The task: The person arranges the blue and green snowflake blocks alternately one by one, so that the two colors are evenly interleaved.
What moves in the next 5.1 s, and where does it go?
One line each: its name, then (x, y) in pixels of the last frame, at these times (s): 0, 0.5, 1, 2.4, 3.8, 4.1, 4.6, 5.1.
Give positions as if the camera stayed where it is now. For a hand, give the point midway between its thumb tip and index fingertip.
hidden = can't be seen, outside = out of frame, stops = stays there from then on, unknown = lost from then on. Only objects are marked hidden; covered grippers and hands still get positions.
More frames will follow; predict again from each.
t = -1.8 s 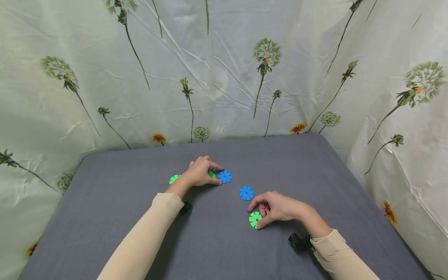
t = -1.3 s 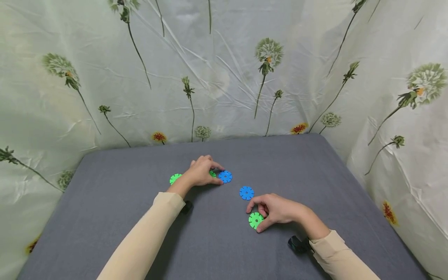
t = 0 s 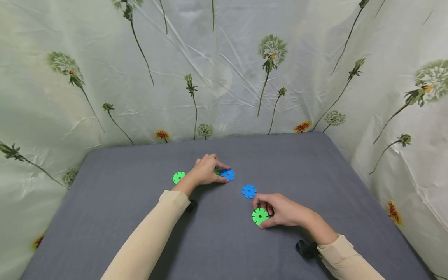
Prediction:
green snowflake block: (260, 216) (260, 217) (260, 217) (259, 202) (244, 171) stops
right hand: (256, 222) (256, 223) (256, 221) (254, 207) (238, 173) stops

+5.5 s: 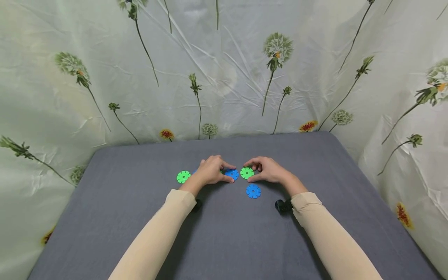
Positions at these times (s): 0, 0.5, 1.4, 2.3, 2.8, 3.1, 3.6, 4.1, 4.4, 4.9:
blue snowflake block: (253, 191) (253, 191) (254, 191) (259, 196) (260, 196) (261, 196) (262, 195) (263, 194) (268, 186) (269, 173)
left hand: (234, 175) (234, 176) (239, 172) (248, 175) stops
right hand: (244, 175) (253, 178) (252, 194) (257, 199) (258, 199) (258, 198) (258, 198) (260, 197) (264, 189) (265, 175)

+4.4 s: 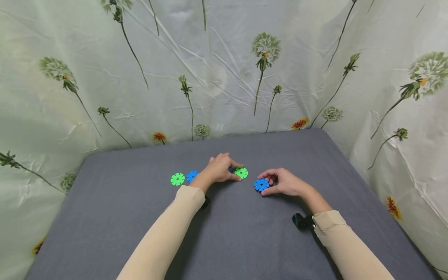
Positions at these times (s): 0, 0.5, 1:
blue snowflake block: (262, 184) (262, 172) (257, 169)
right hand: (258, 188) (258, 174) (254, 171)

